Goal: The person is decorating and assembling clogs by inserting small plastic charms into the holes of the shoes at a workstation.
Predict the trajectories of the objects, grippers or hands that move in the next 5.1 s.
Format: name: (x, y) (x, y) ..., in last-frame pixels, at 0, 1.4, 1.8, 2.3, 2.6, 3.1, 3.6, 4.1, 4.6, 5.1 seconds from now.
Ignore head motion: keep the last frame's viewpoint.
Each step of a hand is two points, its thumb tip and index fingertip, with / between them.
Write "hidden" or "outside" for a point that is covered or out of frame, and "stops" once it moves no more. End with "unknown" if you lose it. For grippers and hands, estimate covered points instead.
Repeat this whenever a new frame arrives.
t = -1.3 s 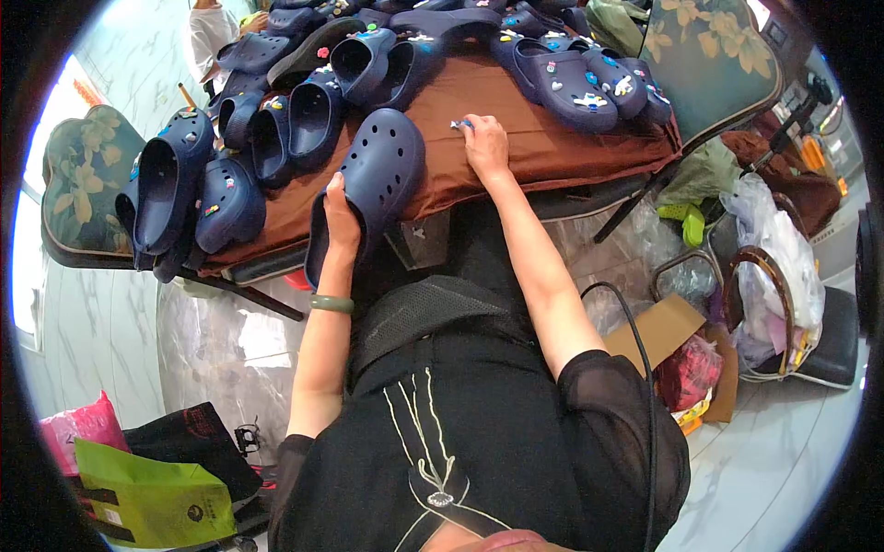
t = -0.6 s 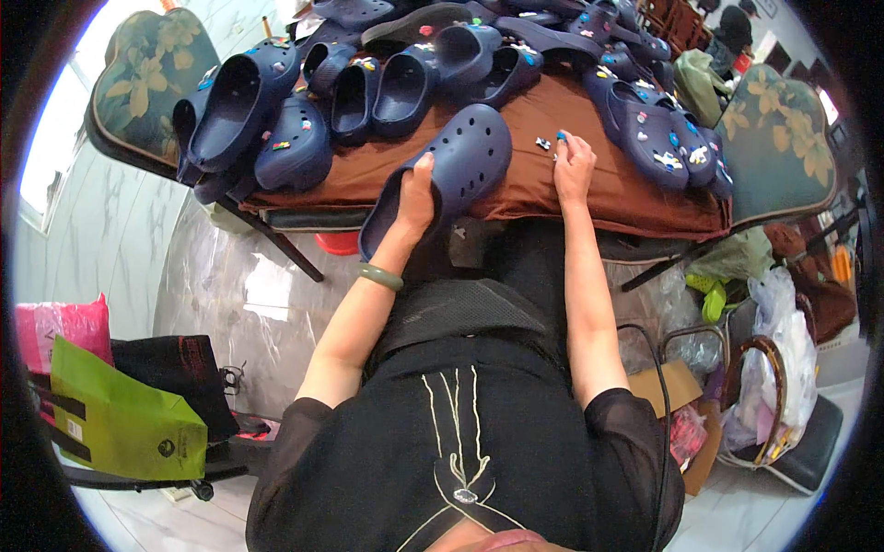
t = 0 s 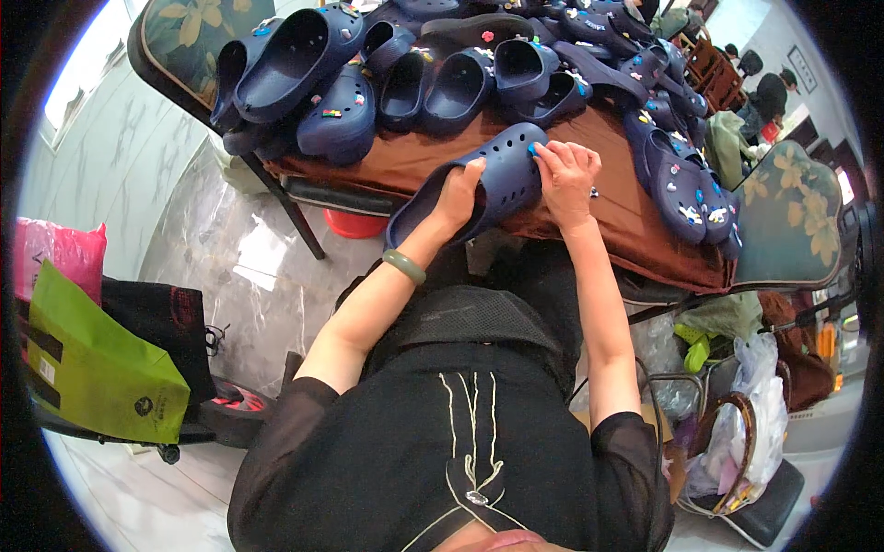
navy clog: (472, 184) (470, 201) (471, 198) (466, 202) (466, 201) (467, 211) (466, 209) (470, 208) stops
blue flower charm: (533, 149) (530, 159) (531, 160) (530, 162) (530, 164) (534, 175) (533, 172) (529, 171) (524, 168) (530, 173)
left hand: (479, 159)/(496, 169) (498, 219)/(510, 197) (501, 210)/(512, 200) (499, 212)/(509, 200) (498, 213)/(509, 199) (498, 229)/(511, 206) (497, 224)/(509, 204) (492, 228)/(506, 209) (486, 222)/(497, 208) (491, 231)/(506, 208)
right hand: (538, 159)/(539, 147) (524, 161)/(530, 141) (535, 164)/(536, 145) (532, 168)/(538, 152) (536, 175)/(539, 155) (544, 179)/(543, 173) (537, 175)/(537, 165) (532, 176)/(538, 165) (524, 172)/(533, 168) (529, 172)/(542, 153)

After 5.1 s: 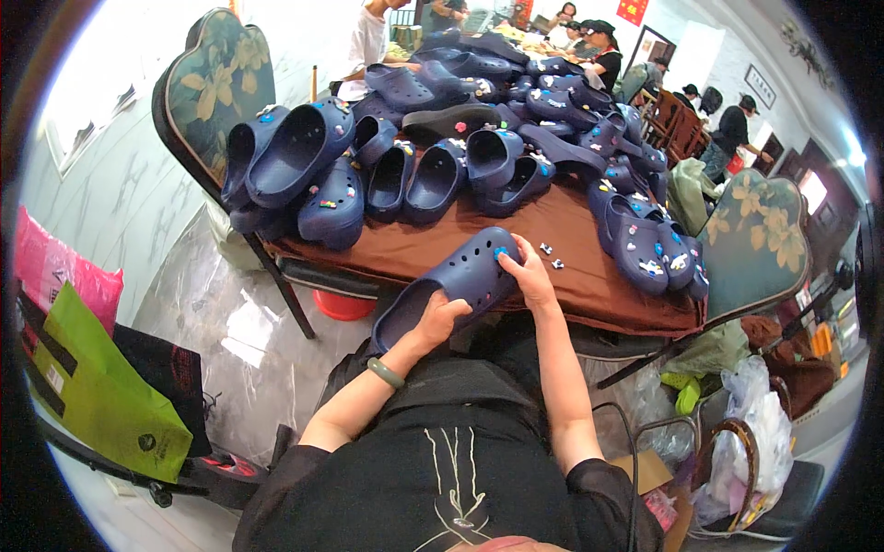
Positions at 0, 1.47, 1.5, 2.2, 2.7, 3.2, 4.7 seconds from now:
navy clog: (452, 288) (442, 285) (444, 285) (460, 270) (451, 269) (441, 271) (457, 270)
blue flower charm: (500, 254) hidden hidden (485, 223) (473, 222) hidden (480, 223)
small white figure charm: (546, 248) (546, 248) (546, 248) (543, 246) (548, 242) (450, 239) (447, 238)
small white and blue charm: (558, 264) (558, 264) (558, 264) (558, 264) (558, 264) (558, 264) (515, 253)
left hand: (467, 309)/(479, 287) (452, 275)/(472, 264) (452, 273)/(471, 263) (462, 268)/(469, 254) (465, 277)/(472, 266) (470, 275)/(476, 266) (463, 276)/(472, 265)
right hand: (499, 254)/(510, 235) (492, 245)/(497, 243) (494, 244)/(497, 241) (551, 246)/(553, 243) (546, 246)/(552, 242) (463, 240)/(458, 236) (514, 256)/(519, 247)

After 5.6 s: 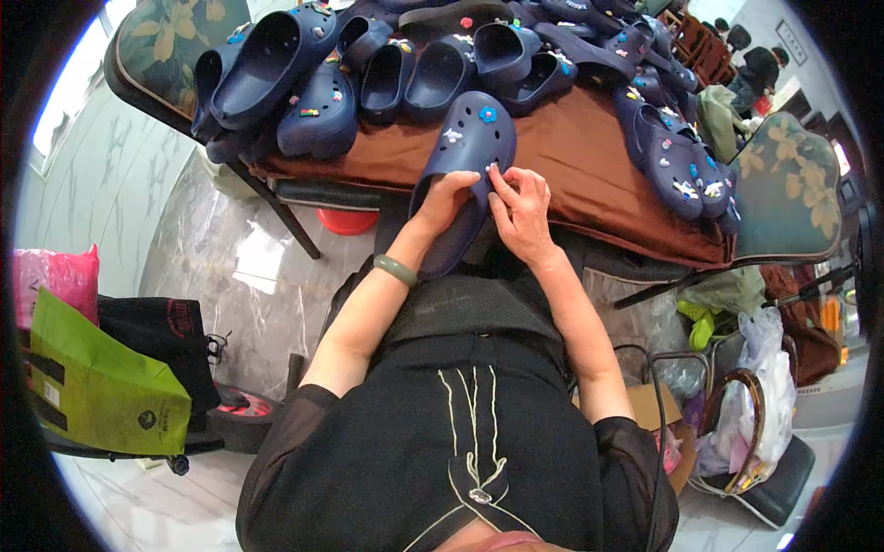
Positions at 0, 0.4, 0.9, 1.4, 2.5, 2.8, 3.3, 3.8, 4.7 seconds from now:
navy clog: (464, 174) (466, 174) (464, 107) (421, 51) (432, 63) stops
navy clog with charms: (668, 164) (668, 164) (668, 164) (668, 164) (636, 171) (497, 173) (478, 185) stops
blue flower charm: (488, 115) (490, 114) (484, 46) (439, 5) outside outside outside hidden hidden
small white figure charm: (453, 137) (454, 139) (457, 72) hidden hidden hidden hidden hidden hidden
small white and blue charm: (492, 168) (496, 176) (508, 102) hidden (451, 22) (451, 22) (451, 22) hidden hidden
large white figure charm: (685, 190) (685, 190) (685, 190) (685, 190) (639, 218) (567, 169) (530, 153) (519, 145) hidden
blue flower charm: hidden hidden hidden hidden hidden (530, 151) (490, 145) stops
left hand: (469, 175)/(483, 160) (476, 179)/(487, 164) (465, 140)/(473, 119) (404, 157)/(418, 147) (495, 214)/(499, 206) (480, 164)/(490, 167) (478, 144)/(494, 148) (473, 143)/(494, 147) (478, 149)/(491, 149)
right hand: (496, 198)/(493, 168) (487, 210)/(511, 170) (475, 186)/(489, 145) (437, 64)/(452, 62) (626, 144)/(634, 138) (495, 206)/(489, 202) (531, 146)/(529, 125) (513, 146)/(518, 123) (547, 135)/(556, 116)

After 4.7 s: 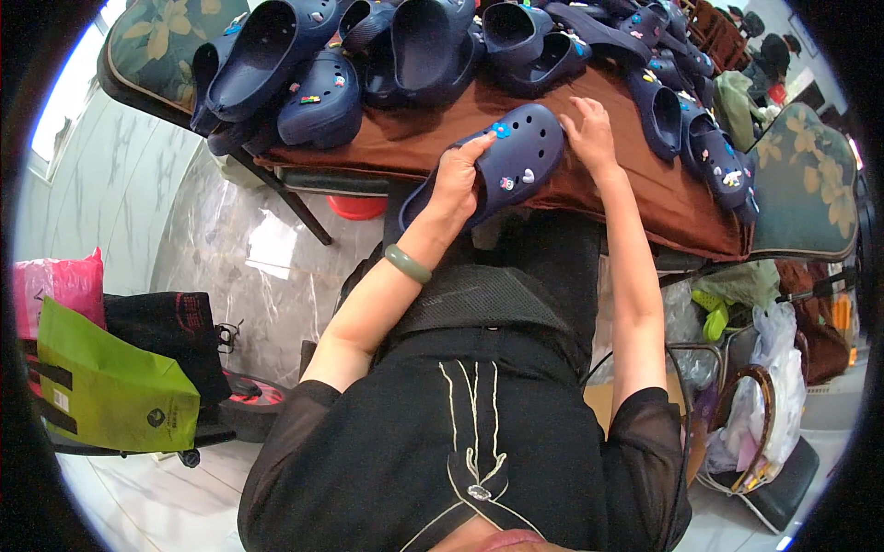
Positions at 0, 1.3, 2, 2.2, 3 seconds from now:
blue flower charm: (500, 131) hidden hidden hidden (577, 141)
left hand: (488, 132)/(502, 132) (469, 120)/(490, 124) (473, 129)/(496, 131) (472, 124)/(495, 128) (473, 119)/(493, 130)
right hand: (561, 116)/(569, 97) (527, 129)/(531, 184) (526, 141)/(526, 181) (528, 147)/(523, 181) (516, 157)/(515, 132)

